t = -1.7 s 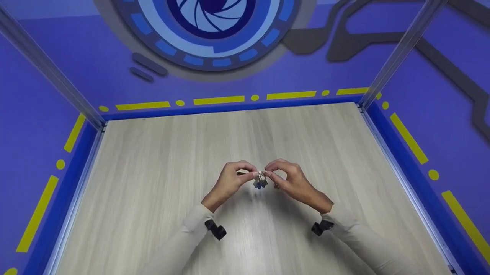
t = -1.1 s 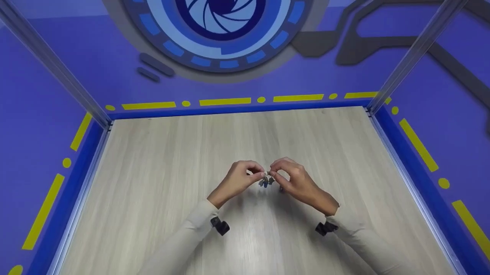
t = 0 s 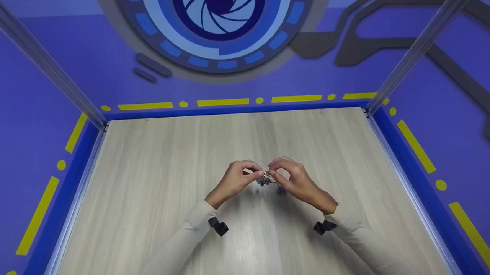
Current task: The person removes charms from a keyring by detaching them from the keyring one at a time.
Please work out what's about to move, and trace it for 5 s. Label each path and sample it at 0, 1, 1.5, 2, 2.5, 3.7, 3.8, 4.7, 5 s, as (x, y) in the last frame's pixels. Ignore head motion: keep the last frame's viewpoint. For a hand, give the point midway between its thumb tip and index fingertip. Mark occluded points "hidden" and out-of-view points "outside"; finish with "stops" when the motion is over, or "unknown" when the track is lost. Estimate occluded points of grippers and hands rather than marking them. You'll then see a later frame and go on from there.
keyring with green charm: (264, 178) (263, 182) (262, 184) (263, 183) (263, 183) (256, 184) stops
small gray-green charm: (268, 180) (268, 183) (267, 186) (267, 185) (268, 186) (291, 187) (293, 190) stops
blue elephant charm: (262, 183) (261, 186) (261, 189) (261, 187) (262, 188) (257, 188) (256, 188) stops
left hand: (267, 176) (266, 179) (266, 182) (266, 180) (266, 181) (258, 180) stops
right hand: (272, 176) (271, 178) (270, 180) (273, 180) (272, 180) (296, 184) (298, 186) (292, 179) (289, 178)

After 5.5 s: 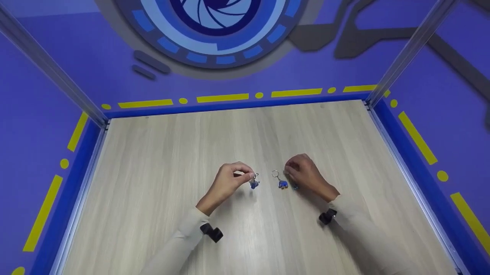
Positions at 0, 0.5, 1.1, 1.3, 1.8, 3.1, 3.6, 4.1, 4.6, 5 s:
blue elephant charm: (255, 184) (256, 186) (259, 190) (261, 191) (262, 189) (264, 183) stops
right hand: (288, 170) (272, 177) (262, 185) (263, 185) (266, 181) (267, 180) stops

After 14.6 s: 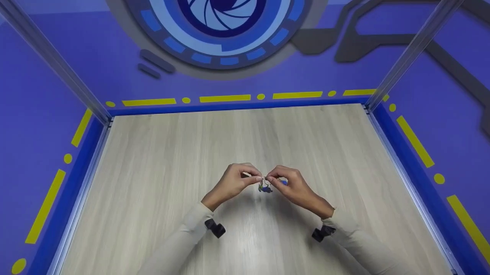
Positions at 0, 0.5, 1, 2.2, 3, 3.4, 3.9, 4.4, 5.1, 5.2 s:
keyring with green charm: (261, 185) (260, 184) (261, 183) (258, 184) (258, 185) (249, 181) (248, 182) (246, 183) (250, 185) (251, 184)
left hand: (266, 181) (265, 181) (263, 179) (264, 179) (262, 180) (253, 178) (251, 180) (250, 181) (253, 180) (254, 180)
right hand: (269, 182) (268, 182) (267, 180) (267, 180) (265, 181) (266, 187) (263, 181) (260, 176) (275, 172) (277, 172)

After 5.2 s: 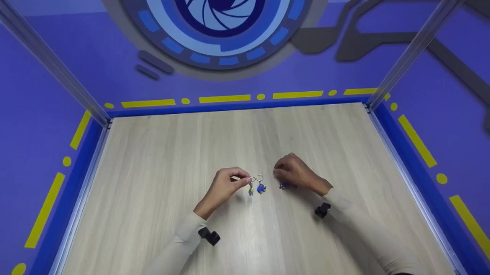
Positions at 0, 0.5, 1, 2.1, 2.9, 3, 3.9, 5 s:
keyring with green charm: (251, 186) (253, 187) (257, 190) (262, 189) (261, 187) (261, 187) (265, 186) (266, 186)
left hand: (254, 182) (256, 182) (260, 184) (260, 185) (258, 185) (258, 186) (266, 187) (265, 183)
right hand: (277, 173) (280, 179) (269, 186) (265, 189) (264, 183) (264, 182) (265, 183) (268, 181)

